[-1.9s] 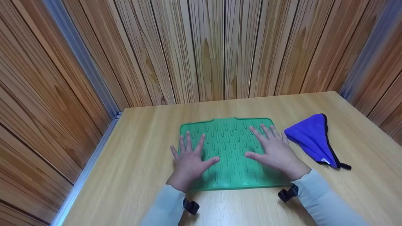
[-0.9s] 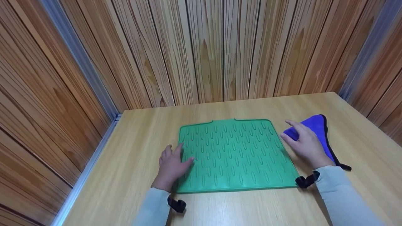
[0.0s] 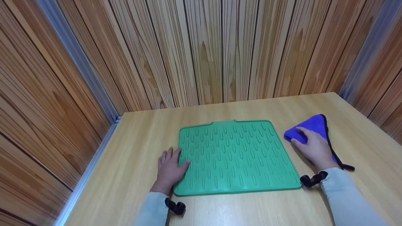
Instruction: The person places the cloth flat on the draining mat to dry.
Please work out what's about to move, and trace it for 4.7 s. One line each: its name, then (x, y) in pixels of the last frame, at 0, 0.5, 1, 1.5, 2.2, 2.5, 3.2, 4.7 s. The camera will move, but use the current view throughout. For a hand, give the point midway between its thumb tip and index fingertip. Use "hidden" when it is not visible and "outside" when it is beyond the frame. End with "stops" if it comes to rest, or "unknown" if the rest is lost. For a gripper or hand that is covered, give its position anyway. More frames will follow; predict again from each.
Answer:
blue-purple cloth with black trim: (313, 133) (313, 132) (314, 131) (310, 131) (301, 133) (295, 132) (291, 136) (252, 135)
right hand: (297, 133) (301, 137) (305, 132) (311, 125) (305, 120) (302, 119) (301, 117) (264, 112)

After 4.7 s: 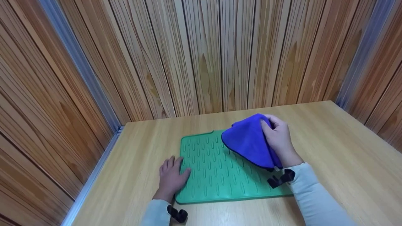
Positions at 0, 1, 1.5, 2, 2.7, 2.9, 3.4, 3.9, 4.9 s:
blue-purple cloth with black trim: (252, 141) (240, 146) (241, 148) (242, 151) (240, 156) stops
right hand: (263, 119) (251, 126) (251, 129) (253, 132) (253, 144) (253, 147) (253, 150) (258, 144) (265, 157)

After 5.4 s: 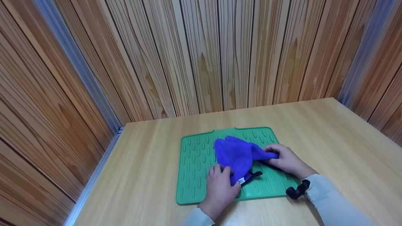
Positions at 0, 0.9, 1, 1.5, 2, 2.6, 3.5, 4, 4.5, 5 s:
blue-purple cloth with black trim: (240, 156) (234, 153) (234, 153) (233, 153) (234, 154) (235, 158) (235, 161) (234, 162) (233, 162) (232, 165)
left hand: (239, 177) (210, 165) (208, 164) (207, 163) (214, 165) (201, 163) (206, 164) (199, 164) (204, 168) (195, 170)
right hand: (267, 157) (274, 150) (275, 149) (273, 148) (274, 146) (280, 148) (274, 149) (279, 151) (277, 155) (276, 163)

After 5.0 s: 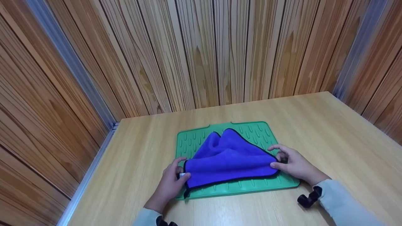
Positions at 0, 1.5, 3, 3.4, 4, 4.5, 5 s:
left hand: (191, 165) (187, 157) (190, 142) (189, 135) (191, 135) (188, 134) (193, 139)
right hand: (272, 158) (267, 146) (258, 129) (254, 126) (254, 123) (257, 121) (257, 126)

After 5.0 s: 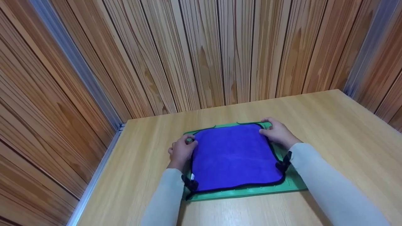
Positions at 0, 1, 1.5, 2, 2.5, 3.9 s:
left hand: (198, 140) (198, 164) (202, 171) (201, 179) (202, 158) (199, 148)
right hand: (264, 126) (277, 158) (276, 165) (277, 168) (269, 143) (267, 128)

